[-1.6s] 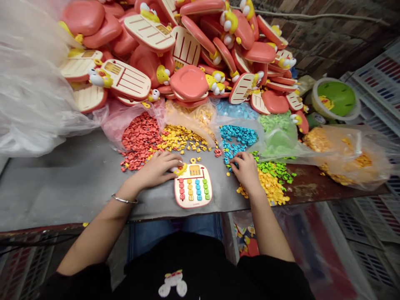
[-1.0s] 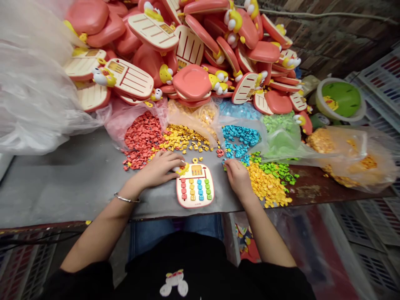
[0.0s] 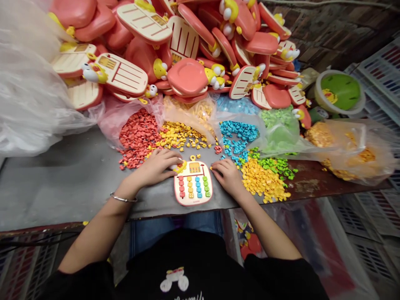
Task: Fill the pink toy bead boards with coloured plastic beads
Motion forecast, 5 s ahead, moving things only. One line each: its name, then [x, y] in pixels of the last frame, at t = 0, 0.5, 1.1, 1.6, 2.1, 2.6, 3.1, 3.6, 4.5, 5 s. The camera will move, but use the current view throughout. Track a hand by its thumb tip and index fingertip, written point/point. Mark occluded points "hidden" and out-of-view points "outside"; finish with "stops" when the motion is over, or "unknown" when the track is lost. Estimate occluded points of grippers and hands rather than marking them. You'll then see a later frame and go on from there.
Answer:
pink and cream toy bead board: [193, 184] [193, 183] [193, 183] [193, 184] [191, 191] [205, 194] hidden hidden hidden hidden
pink and cream toy bead board: [242, 83] [242, 83] [242, 83] [242, 83] [242, 83] [242, 83] [242, 83] [242, 83] [262, 77] [199, 182]
left hand: [180, 172]/[183, 166] [180, 172]/[183, 166] [179, 171]/[183, 166] [179, 170]/[183, 167] [180, 172]/[183, 155] [178, 167]/[181, 155] [174, 160]/[177, 154] [171, 158]/[175, 154] [168, 154]/[171, 150] [172, 157]/[175, 152]
right hand: [213, 170]/[211, 171] [203, 166]/[202, 169] [201, 167]/[202, 163] [200, 160]/[203, 164] [209, 178]/[205, 181] [231, 197]/[219, 189] unknown

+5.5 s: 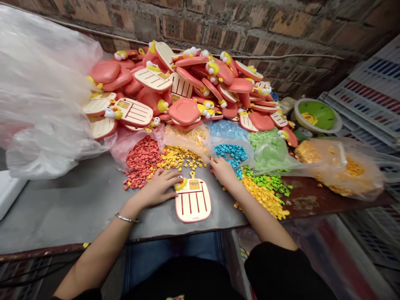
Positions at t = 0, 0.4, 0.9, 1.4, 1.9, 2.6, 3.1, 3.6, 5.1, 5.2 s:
red plastic bead: hidden [211, 174] [201, 183] [182, 212] stops
red plastic bead: hidden hidden hidden hidden hidden [198, 190] [180, 209] stops
red plastic bead: hidden hidden hidden hidden hidden hidden hidden [206, 173] [202, 194] [196, 194]
right hand: [213, 167]/[207, 166] [211, 173]/[207, 172] [202, 188]/[200, 192] [188, 207]/[184, 201] [209, 175]/[204, 174] [203, 190]/[198, 192] [195, 191]/[192, 187] [206, 174]/[203, 175] [199, 193]/[200, 191] [194, 193]/[194, 192]

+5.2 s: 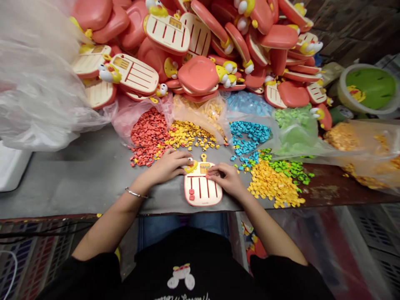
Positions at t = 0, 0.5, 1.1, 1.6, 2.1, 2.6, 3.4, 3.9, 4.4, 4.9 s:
red plastic bead: [208, 177] [190, 178] [191, 188] stops
red plastic bead: hidden hidden hidden [214, 168] [211, 178] [191, 183] stops
yellow plastic bead: hidden hidden hidden hidden hidden hidden [214, 167] [212, 179] [200, 200] [200, 200]
right hand: [206, 176]/[206, 174] [189, 180]/[189, 179] [227, 144]/[224, 145] [215, 170]/[210, 171] [212, 178]/[207, 181] [209, 162]/[203, 157] [215, 169]/[210, 170] [212, 179]/[207, 180] [219, 180]/[215, 177] [211, 146]/[207, 148]

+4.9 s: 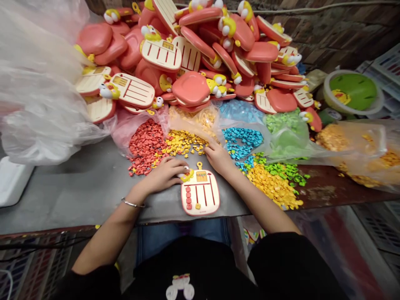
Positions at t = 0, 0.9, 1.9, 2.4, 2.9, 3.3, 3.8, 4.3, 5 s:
yellow plastic bead: hidden [209, 173] [196, 201] stops
yellow plastic bead: hidden hidden hidden [208, 173] [207, 181] [193, 187] [196, 190] [195, 191] [196, 195]
right hand: [206, 152]/[202, 154] [210, 175]/[209, 178] [207, 161]/[204, 161] [208, 170]/[208, 172] [211, 183]/[206, 184] [194, 190]/[192, 191] [210, 154]/[206, 155] [199, 193]/[194, 193] [211, 183]/[208, 185]

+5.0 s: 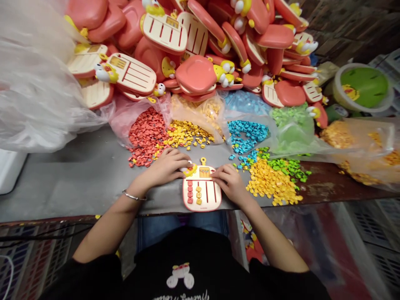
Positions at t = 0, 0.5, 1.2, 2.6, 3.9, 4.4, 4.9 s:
yellow plastic bead: [211, 176] [201, 181] stops
blue plastic bead: hidden hidden [232, 158] [210, 199] stops
blue plastic bead: hidden hidden hidden [231, 157] [208, 192] stops
blue plastic bead: hidden hidden hidden hidden [240, 165] [226, 166] [212, 177]
right hand: [214, 177]/[211, 179] [206, 178]/[202, 173] [235, 159]/[231, 156] [234, 159]/[231, 158] [240, 171]/[237, 170] [229, 168]/[225, 169] [211, 178]/[210, 181]

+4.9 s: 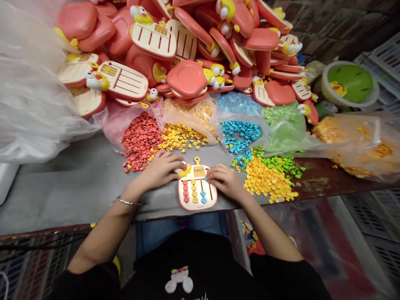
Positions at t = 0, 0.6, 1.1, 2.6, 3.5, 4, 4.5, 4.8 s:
blue plastic bead: [206, 178] [203, 188] stops
blue plastic bead: hidden [239, 162] [207, 167] [202, 183] stops
green plastic bead: hidden hidden hidden hidden [255, 158] [239, 160] [207, 178] [207, 178]
right hand: [206, 180]/[204, 183] [241, 163]/[238, 164] [210, 168]/[207, 170] [239, 158]/[233, 159] [255, 161]/[252, 160] [241, 160]/[238, 159] [212, 171]/[212, 174] [230, 164]/[226, 165]

